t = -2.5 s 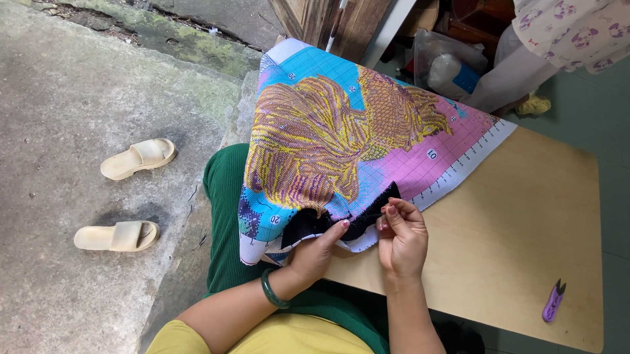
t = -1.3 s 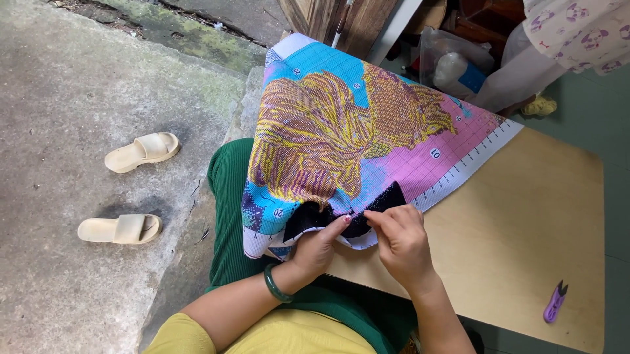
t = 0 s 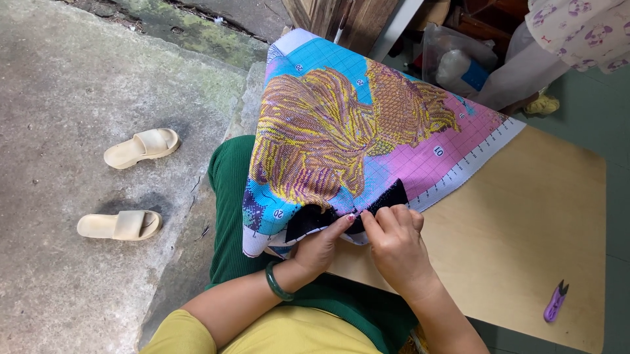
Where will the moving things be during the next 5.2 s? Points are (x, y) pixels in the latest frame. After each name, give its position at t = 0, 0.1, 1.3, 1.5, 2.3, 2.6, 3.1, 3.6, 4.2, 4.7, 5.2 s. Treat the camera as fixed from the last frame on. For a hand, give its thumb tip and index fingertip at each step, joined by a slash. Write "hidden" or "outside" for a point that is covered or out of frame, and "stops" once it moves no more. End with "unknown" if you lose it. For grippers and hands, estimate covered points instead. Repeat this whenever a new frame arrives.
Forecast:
sewing needle with dark thread: (358, 213) (359, 214) (361, 215) (361, 215) (361, 215) (361, 216) (357, 217) (352, 217) (363, 215) (388, 199) (374, 204)
left hand: (360, 207)/(353, 199) (359, 209)/(351, 199) (358, 210)/(353, 221) (361, 209)/(354, 221) (360, 209)/(356, 217) (364, 206)/(357, 212) (357, 214)/(355, 216) (360, 216)/(358, 215) (359, 222)/(356, 222) (357, 225)/(354, 224) (358, 216)/(356, 216)
right hand: (376, 223)/(363, 217) (377, 223)/(365, 217) (369, 214)/(366, 219) (369, 213)/(366, 219) (370, 216)/(367, 219) (370, 217)/(379, 204) (363, 217)/(375, 200) (355, 220)/(357, 210) (382, 206)/(375, 214) (404, 207)/(395, 199) (379, 204)/(378, 204)

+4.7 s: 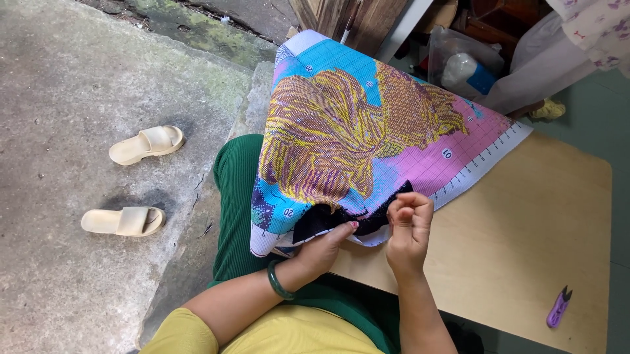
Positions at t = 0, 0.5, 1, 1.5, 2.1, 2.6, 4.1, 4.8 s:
sewing needle with dark thread: (393, 200) (379, 204) (389, 199) (392, 195) (397, 196) (368, 224) stops
left hand: (361, 225)/(358, 224) (362, 216)/(361, 216) (366, 217)/(365, 212) (365, 221)/(363, 218) (365, 220)/(362, 219) (356, 222)/(359, 215) (360, 213)/(365, 216) (369, 211)/(365, 214)
right hand: (409, 207)/(400, 199) (383, 204)/(383, 204) (400, 199)/(403, 199) (404, 193)/(407, 194) (408, 196)/(411, 195) (375, 233)/(373, 228) (372, 228)/(371, 225) (370, 223)/(376, 221)

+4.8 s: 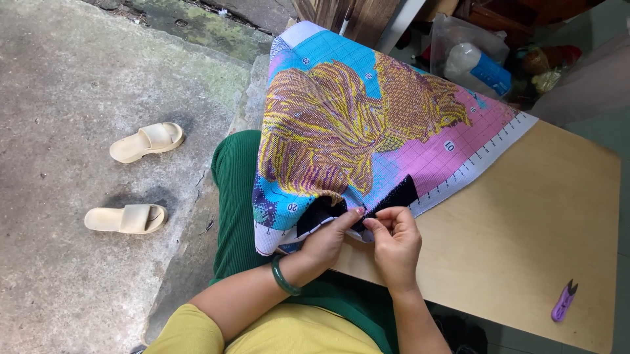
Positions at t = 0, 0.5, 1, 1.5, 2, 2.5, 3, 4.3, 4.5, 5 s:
sewing needle with dark thread: (365, 215) (357, 210) (367, 207) (396, 199) (371, 214) (388, 201) (387, 175) (379, 177) (382, 175) (386, 182)
left hand: (369, 205)/(365, 208) (372, 205)/(370, 201) (369, 214)/(368, 208) (370, 217)/(363, 208) (362, 216)/(364, 206) (369, 201)/(359, 202) (369, 199)/(362, 199) (376, 207)/(373, 213) (375, 207)/(378, 210) (310, 291)/(304, 279)
right hand: (369, 217)/(376, 215) (363, 213)/(362, 204) (374, 206)/(374, 207) (398, 202)/(404, 200) (376, 226)/(373, 215) (392, 204)/(390, 200) (391, 175)/(392, 173) (383, 176)/(385, 173) (385, 174)/(386, 172) (389, 185)/(392, 178)

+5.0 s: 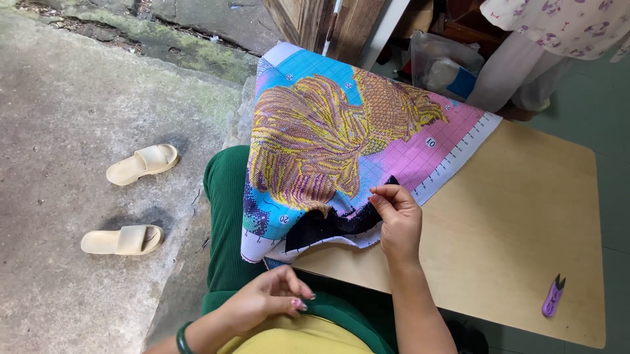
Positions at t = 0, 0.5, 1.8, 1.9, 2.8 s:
sewing needle with dark thread: (369, 193) (377, 219) (355, 227) stops
left hand: (301, 303)/(295, 292) (333, 227)/(335, 228) (345, 222)/(347, 211) stops
right hand: (372, 195)/(375, 189) (381, 221)/(386, 215) (363, 236)/(359, 227) stops

